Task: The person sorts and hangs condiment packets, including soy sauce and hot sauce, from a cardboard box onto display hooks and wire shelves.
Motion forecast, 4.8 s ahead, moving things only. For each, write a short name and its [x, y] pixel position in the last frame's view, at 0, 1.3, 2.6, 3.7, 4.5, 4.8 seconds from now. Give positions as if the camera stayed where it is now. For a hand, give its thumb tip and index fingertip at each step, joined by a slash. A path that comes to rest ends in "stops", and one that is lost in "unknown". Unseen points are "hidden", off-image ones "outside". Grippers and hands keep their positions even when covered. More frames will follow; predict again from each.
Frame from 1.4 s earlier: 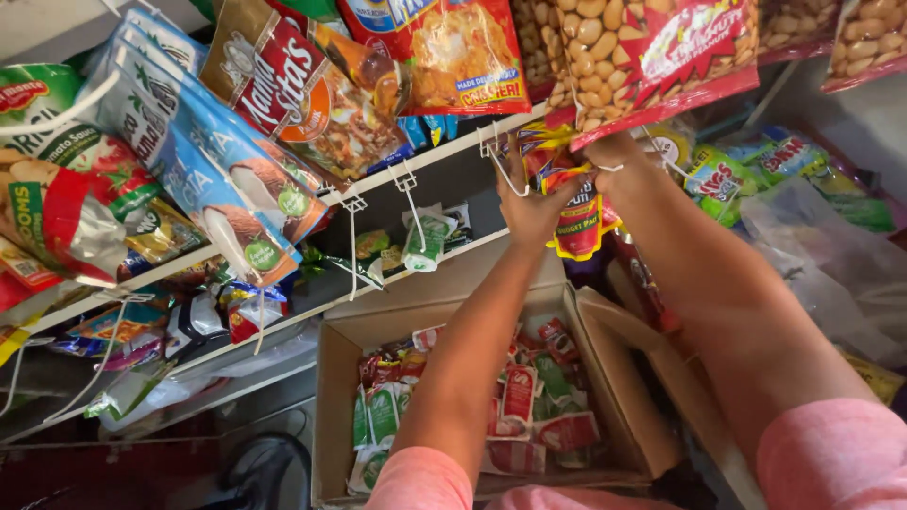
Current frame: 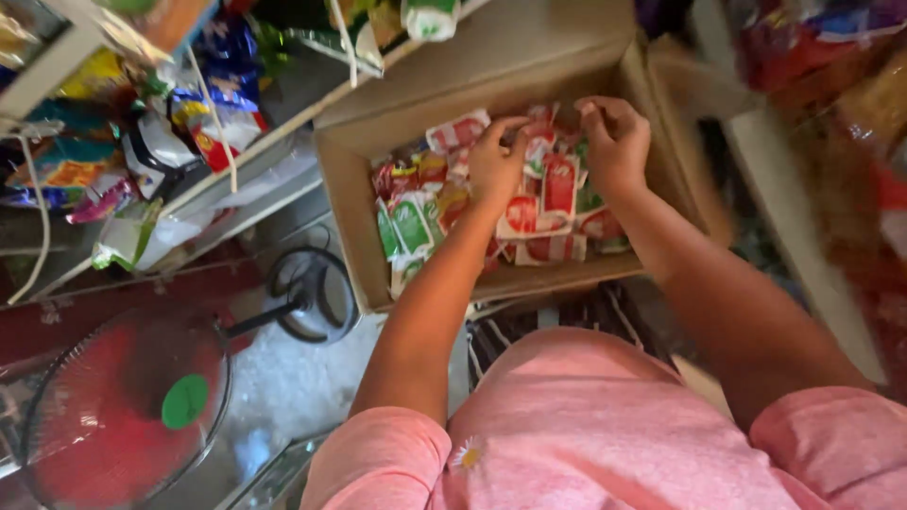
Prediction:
red and white soy sauce pouch: hidden hidden [585, 24] outside outside outside
left hand: [526, 128]/[524, 120] [525, 228]/[520, 230] outside outside outside outside
right hand: [587, 105]/[583, 106] [521, 241]/[520, 223] outside outside outside outside

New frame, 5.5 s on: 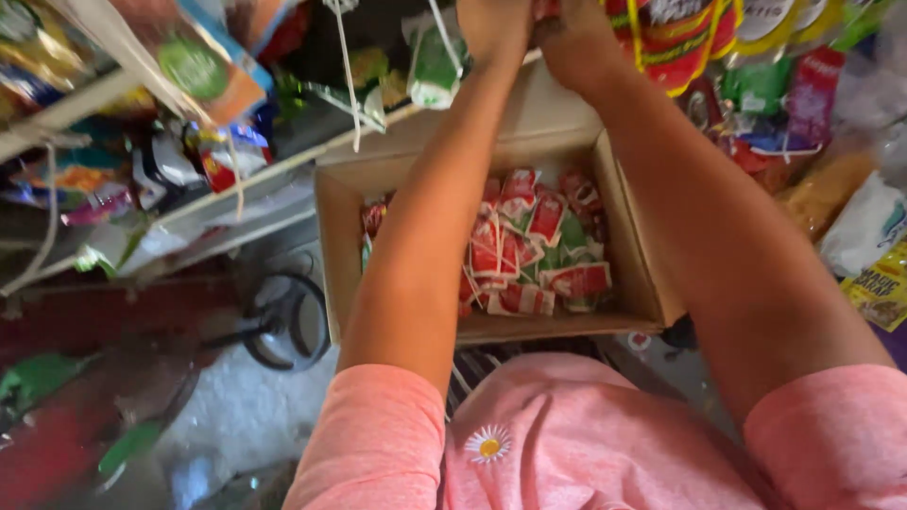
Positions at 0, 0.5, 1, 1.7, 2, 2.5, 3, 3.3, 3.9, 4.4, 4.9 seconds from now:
red and white soy sauce pouch: [546, 11] hidden hidden hidden hidden hidden hidden hidden outside stops
red and white soy sauce pouch: [520, 299] [520, 299] [520, 299] [524, 298] [523, 307] [520, 306] [501, 237] [494, 204] [485, 183] [525, 119] [570, 56]
right hand: [536, 30]/[536, 8] [510, 178]/[502, 157] [504, 270]/[511, 277] [532, 295]/[534, 284] [522, 294]/[530, 287] [510, 283]/[519, 290] [495, 274]/[501, 268] [461, 274]/[463, 253] [474, 166]/[465, 140] [525, 95]/[530, 93] outside

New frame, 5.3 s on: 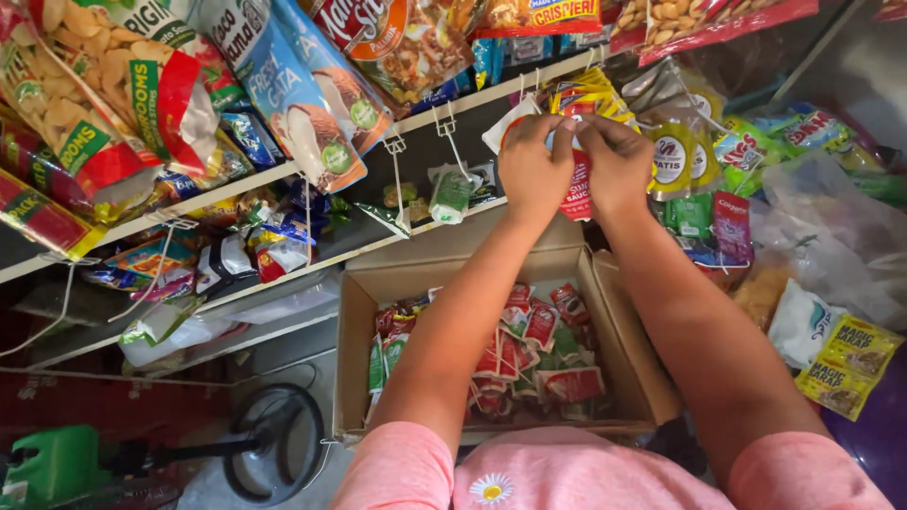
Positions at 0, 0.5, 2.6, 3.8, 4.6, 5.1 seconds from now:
red and white soy sauce pouch: [575, 181] [576, 183] hidden hidden hidden [494, 121]
red and white soy sauce pouch: [570, 382] [570, 382] [570, 382] [553, 386] [525, 302] [523, 300]
left hand: [566, 121]/[562, 125] [569, 126]/[565, 128] [535, 219]/[523, 221] [536, 386]/[535, 378] [511, 302]/[519, 308] [500, 284]/[514, 284]
right hand: [583, 127]/[576, 117] [588, 133]/[582, 127] [553, 232]/[548, 227] [564, 386]/[563, 376] [522, 331]/[530, 318] [533, 270]/[528, 272]

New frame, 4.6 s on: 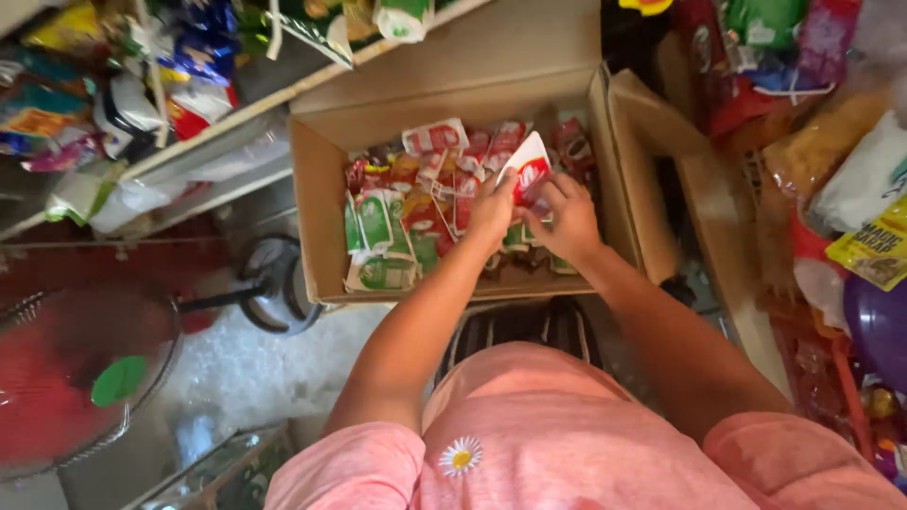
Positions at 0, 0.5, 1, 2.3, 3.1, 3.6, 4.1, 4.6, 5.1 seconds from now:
red and white soy sauce pouch: [527, 170] [518, 195] [443, 276] outside outside outside hidden hidden hidden
left hand: [510, 170]/[521, 175] [492, 160]/[512, 155] [485, 179]/[487, 155] outside outside outside unknown
right hand: [522, 212]/[533, 195] [538, 136]/[531, 140] [483, 102]/[463, 83] outside outside unknown

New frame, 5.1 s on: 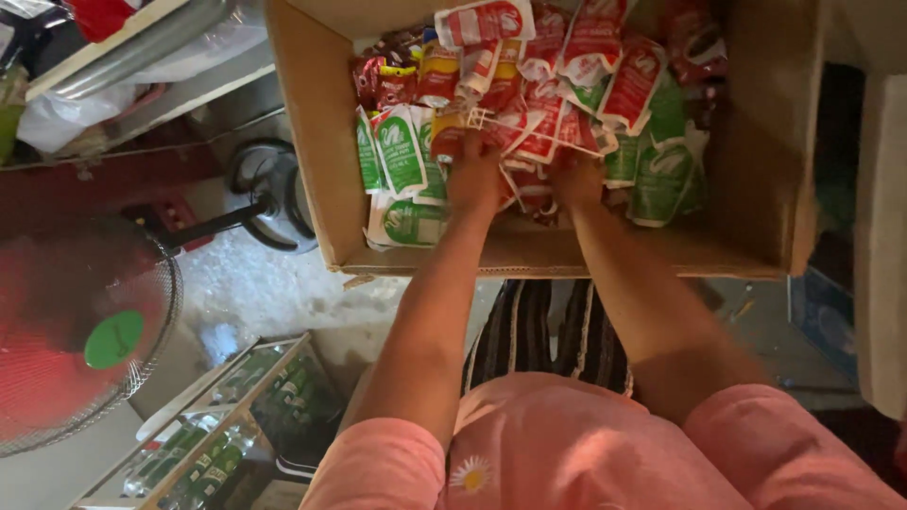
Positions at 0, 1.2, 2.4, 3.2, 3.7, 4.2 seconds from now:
red and white soy sauce pouch: hidden [668, 134] [611, 155] outside hidden hidden
left hand: [491, 166]/[500, 144] [640, 201]/[648, 168] [579, 210]/[578, 189] unknown
right hand: [549, 166]/[563, 151] [672, 170]/[685, 165] [646, 132]/[615, 133] outside unknown

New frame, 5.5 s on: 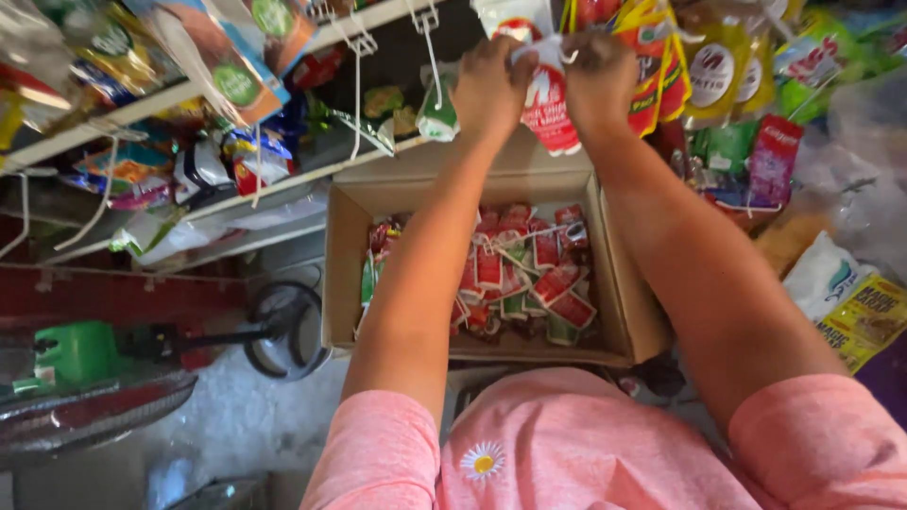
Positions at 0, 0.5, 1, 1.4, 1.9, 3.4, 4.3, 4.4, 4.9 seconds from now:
red and white soy sauce pouch: [548, 102] [515, 130] hidden hidden hidden hidden hidden hidden [513, 75]
red and white soy sauce pouch: hidden hidden hidden hidden hidden hidden [491, 298] [487, 289] [476, 224]
right hand: [570, 55]/[566, 44] [553, 120]/[549, 108] [528, 217]/[527, 208] [506, 300]/[505, 297] [504, 329]/[505, 321] [562, 290]/[584, 276] [520, 318]/[518, 325] [516, 307]/[509, 322] [523, 209]/[513, 203]

